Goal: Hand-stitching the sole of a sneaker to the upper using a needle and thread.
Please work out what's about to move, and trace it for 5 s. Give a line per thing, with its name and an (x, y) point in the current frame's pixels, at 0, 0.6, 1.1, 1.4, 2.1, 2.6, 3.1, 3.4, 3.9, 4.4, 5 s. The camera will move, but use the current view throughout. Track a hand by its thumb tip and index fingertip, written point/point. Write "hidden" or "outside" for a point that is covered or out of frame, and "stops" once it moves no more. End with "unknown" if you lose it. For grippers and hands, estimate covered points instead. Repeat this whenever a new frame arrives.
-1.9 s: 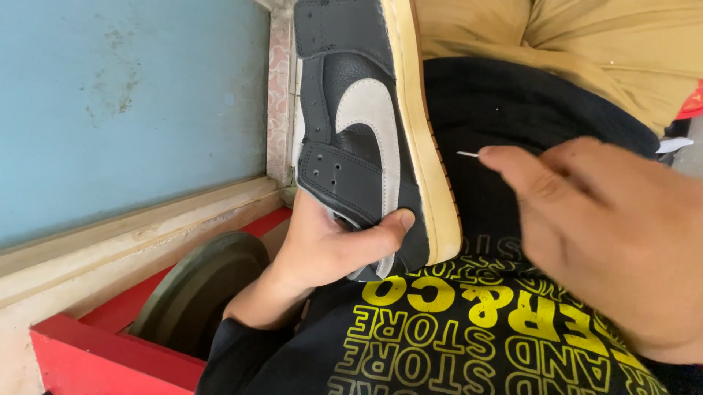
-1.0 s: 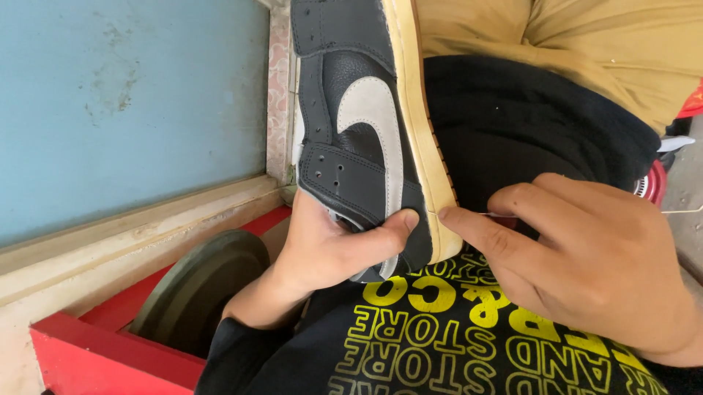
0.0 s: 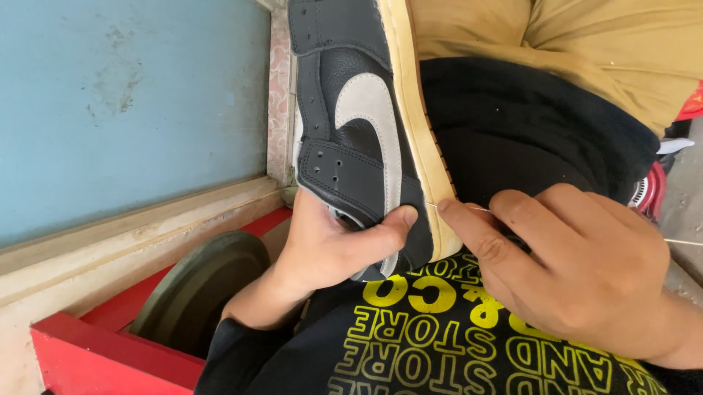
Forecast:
thin metal wire needle tool: (485, 210) (491, 204) (505, 201) (513, 131) (501, 209) (499, 211) (489, 211) (486, 209) (482, 209) (492, 210) (503, 209)
left hand: (405, 210)/(383, 200) (409, 211)/(385, 205) (407, 212)/(387, 204) (411, 222)/(383, 208) stops
right hand: (490, 219)/(446, 203) (505, 203)/(443, 195) (514, 194)/(442, 193) (549, 126)/(523, 133) (484, 207)/(454, 208) (486, 206)/(455, 212) (481, 216)/(459, 214) (482, 225)/(452, 209) (465, 216)/(449, 205) (493, 206)/(451, 206) (490, 207)/(456, 209)

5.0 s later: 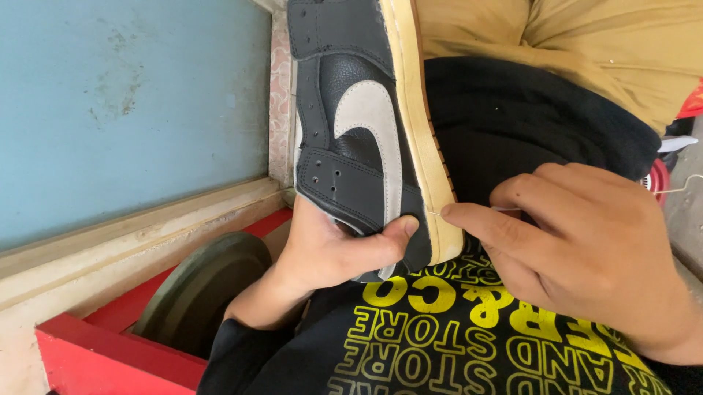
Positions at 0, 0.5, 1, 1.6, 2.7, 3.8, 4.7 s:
thin metal wire needle tool: (501, 208) (492, 210) (482, 211) (480, 202) (437, 197) (495, 210) (491, 199)
left hand: (409, 218)/(381, 193) (409, 217)/(380, 197) (410, 218)/(395, 193) (407, 217)/(393, 199) (410, 216)/(390, 205) (412, 225)/(385, 202) (411, 214)/(388, 191)
right hand: (488, 207)/(454, 209) (485, 208)/(453, 207) (463, 229)/(448, 207) (474, 205)/(448, 198) (499, 178)/(448, 185) (489, 205)/(454, 208) (486, 204)/(449, 189)

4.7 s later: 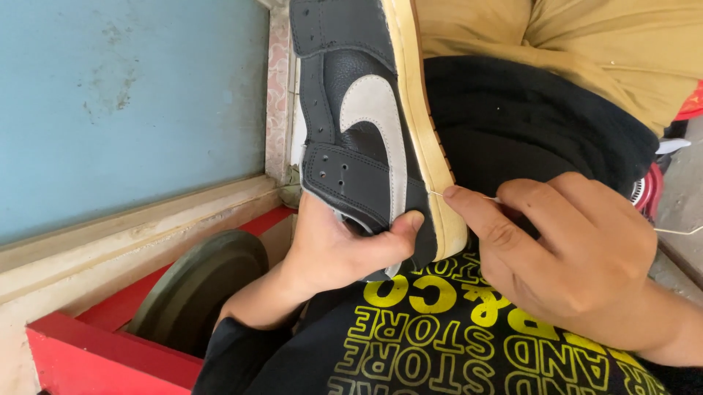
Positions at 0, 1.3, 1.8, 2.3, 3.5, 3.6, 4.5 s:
black sneaker with white swoosh and cream sole: (373, 128) (389, 132) (385, 129) (366, 122) (384, 134) (385, 134) (388, 130)
thin metal wire needle tool: (492, 199) (471, 216) (493, 199) (542, 200) (426, 220) (426, 220) (433, 219)
left hand: (412, 213)/(389, 190) (421, 225)/(392, 184) (421, 221)/(393, 199) (381, 221)/(343, 196) (392, 230)/(362, 210) (392, 230)/(360, 207) (395, 225)/(389, 175)
right hand: (488, 203)/(450, 188) (452, 201)/(462, 203) (460, 209)/(459, 202) (511, 211)/(522, 167) (463, 222)/(441, 209) (463, 224)/(441, 210) (468, 219)/(449, 210)

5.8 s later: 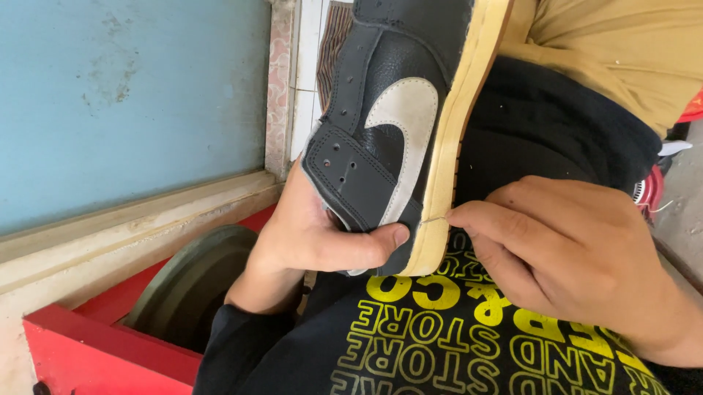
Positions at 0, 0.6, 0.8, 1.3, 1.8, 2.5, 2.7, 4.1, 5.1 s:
thin metal wire needle tool: (440, 218) (441, 221) (441, 218) (438, 223) (437, 229) (439, 225) (492, 222) (439, 228) (439, 216)
left hand: (403, 223)/(387, 192) (404, 225)/(401, 159) (403, 223)/(387, 191) (401, 223)/(392, 179) (403, 227)/(395, 121) (404, 223)/(391, 192) (405, 223)/(393, 188) (403, 221)/(392, 194) (406, 210)/(393, 199)
right hand: (478, 217)/(457, 211) (475, 217)/(455, 213) (478, 214)/(456, 211) (478, 221)/(454, 213) (477, 221)/(448, 219) (466, 223)/(450, 221) (467, 226)/(450, 220) (477, 219)/(453, 220) (477, 212)/(454, 209)

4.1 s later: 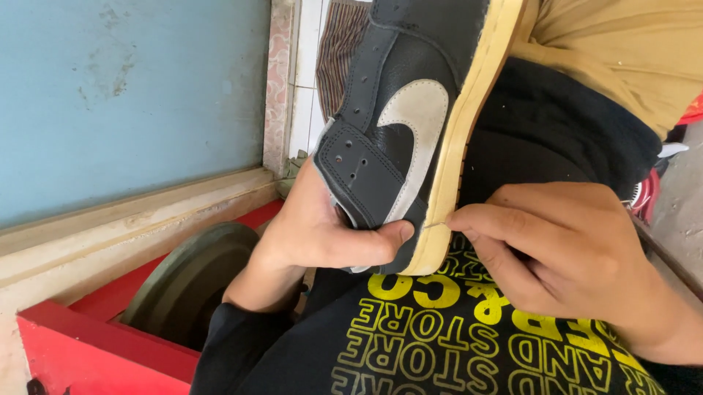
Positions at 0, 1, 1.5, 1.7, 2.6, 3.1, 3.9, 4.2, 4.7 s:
black sneaker with white swoosh and cream sole: (410, 127) (405, 119) (404, 119) (404, 120) (470, 121) (476, 120) stops
thin metal wire needle tool: (440, 225) (441, 214) (435, 210) (438, 211) (643, 158) (603, 154) (650, 155) (635, 169) (644, 154)
left hand: (405, 218)/(394, 190) (408, 207)/(395, 196) (404, 201)/(400, 181) (406, 202)/(393, 186) (442, 179)/(460, 116) (443, 174)/(456, 144) (454, 179)/(475, 110) stops
right hand: (479, 217)/(455, 217) (479, 209)/(456, 206) (471, 208)/(452, 203) (474, 207)/(455, 203) (490, 214)/(460, 196) (467, 203)/(452, 181) (504, 200)/(468, 196) (491, 208)/(463, 191) (489, 212)/(463, 193)

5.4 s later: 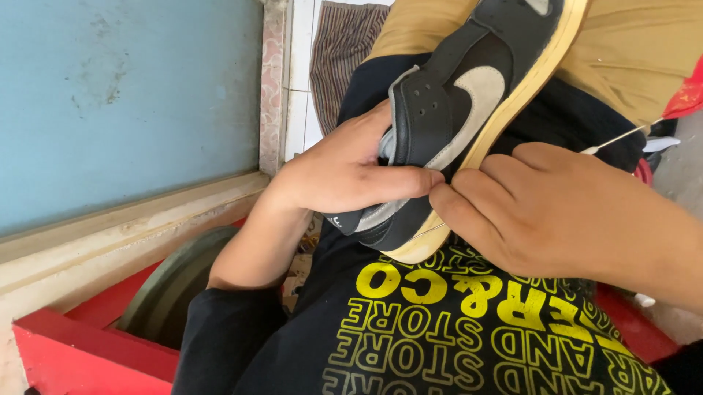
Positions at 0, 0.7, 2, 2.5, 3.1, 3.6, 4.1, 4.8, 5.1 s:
black sneaker with white swoosh and cream sole: (464, 120) (457, 114) (458, 120) (464, 119) (461, 117) (465, 122) (464, 121) (431, 115) (429, 118)
thin metal wire needle tool: (593, 149) (465, 209) (462, 207) (617, 145) (585, 150) (467, 229) (477, 226) (458, 211) (444, 204)
left hand: (433, 172)/(447, 116) (433, 170)/(440, 127) (434, 177)/(441, 134) (440, 176)/(449, 119) (438, 170)/(445, 119) (431, 179)/(447, 96) (431, 179)/(446, 100) (397, 161)/(392, 151) (398, 174)/(379, 167)
right hand: (470, 196)/(447, 180) (460, 193)/(470, 202) (457, 191)/(466, 192) (484, 200)/(456, 195) (458, 196)/(452, 179) (453, 209)/(468, 203) (475, 198)/(473, 194) (501, 205)/(482, 200) (494, 208)/(464, 195)

